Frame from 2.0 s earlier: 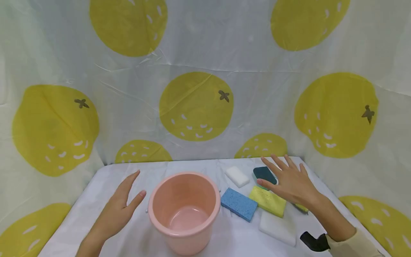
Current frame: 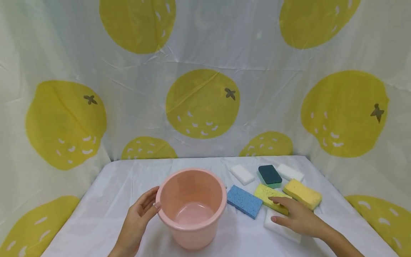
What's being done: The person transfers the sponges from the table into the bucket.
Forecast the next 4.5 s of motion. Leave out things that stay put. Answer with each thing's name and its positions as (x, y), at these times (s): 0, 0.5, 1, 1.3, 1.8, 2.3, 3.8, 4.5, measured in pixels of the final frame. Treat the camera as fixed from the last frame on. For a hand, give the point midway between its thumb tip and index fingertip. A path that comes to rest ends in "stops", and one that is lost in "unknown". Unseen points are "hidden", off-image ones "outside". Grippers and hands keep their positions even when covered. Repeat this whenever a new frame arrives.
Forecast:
large white sponge: (282, 226) (282, 226) (282, 225) (282, 225) (282, 213) (273, 192) (206, 173) (193, 177)
right hand: (274, 210) (277, 220) (276, 220) (277, 224) (277, 213) (267, 191) (201, 174) (188, 179)

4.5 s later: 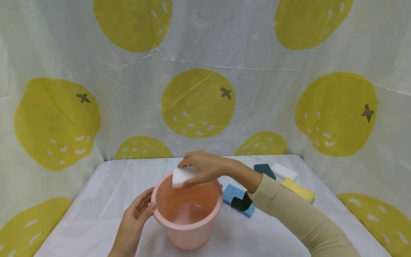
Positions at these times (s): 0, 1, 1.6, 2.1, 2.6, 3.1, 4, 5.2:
large white sponge: (189, 177) (188, 216) stops
right hand: (184, 179) (185, 178) (199, 172) (214, 167) (226, 167) (235, 175) (238, 187) (237, 196)

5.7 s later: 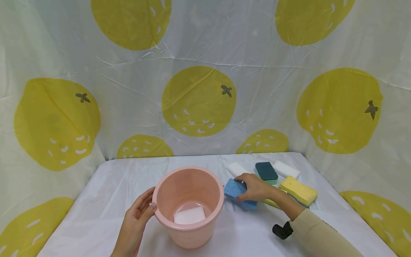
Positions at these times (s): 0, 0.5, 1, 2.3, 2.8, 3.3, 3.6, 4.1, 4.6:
blue sponge: (241, 193) (246, 186) (247, 181) (240, 168) (231, 165) (218, 168) (207, 171) (196, 176) (190, 179)
right hand: (239, 190) (245, 182) (246, 177) (236, 165) (227, 162) (213, 166) (203, 170) (191, 175) (185, 179)

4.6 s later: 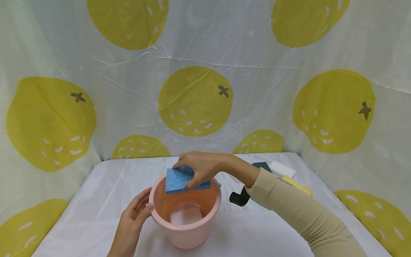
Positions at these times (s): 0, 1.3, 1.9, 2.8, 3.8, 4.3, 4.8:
blue sponge: (187, 179) (190, 214) stops
right hand: (182, 180) (192, 179) (207, 174) (231, 172) (247, 174) (256, 179) (261, 187)

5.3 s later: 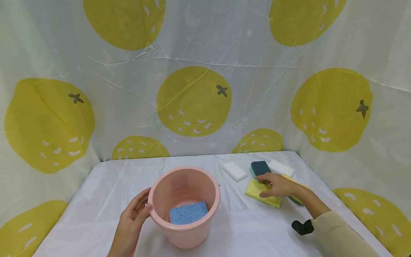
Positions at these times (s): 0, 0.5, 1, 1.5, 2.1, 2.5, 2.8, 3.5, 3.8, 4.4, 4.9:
light yellow porous sponge: (264, 193) (263, 194) (263, 193) (263, 189) (261, 185) (259, 183) (258, 181) (251, 171) (243, 166) (227, 161) (210, 164)
right hand: (262, 188) (263, 193) (263, 192) (262, 187) (260, 183) (259, 180) (258, 178) (249, 168) (241, 164) (224, 160) (207, 164)

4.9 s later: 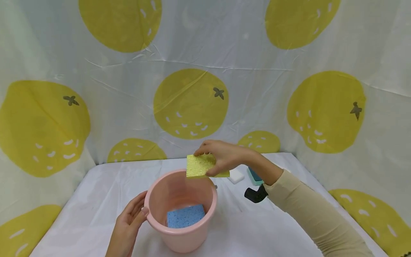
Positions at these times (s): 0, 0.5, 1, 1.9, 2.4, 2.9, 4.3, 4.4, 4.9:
light yellow porous sponge: (207, 166) (190, 175) (183, 179) (184, 211) stops
right hand: (204, 166) (187, 175) (179, 181) (183, 179) (194, 175) (207, 172) (236, 167) (237, 167) (247, 168)

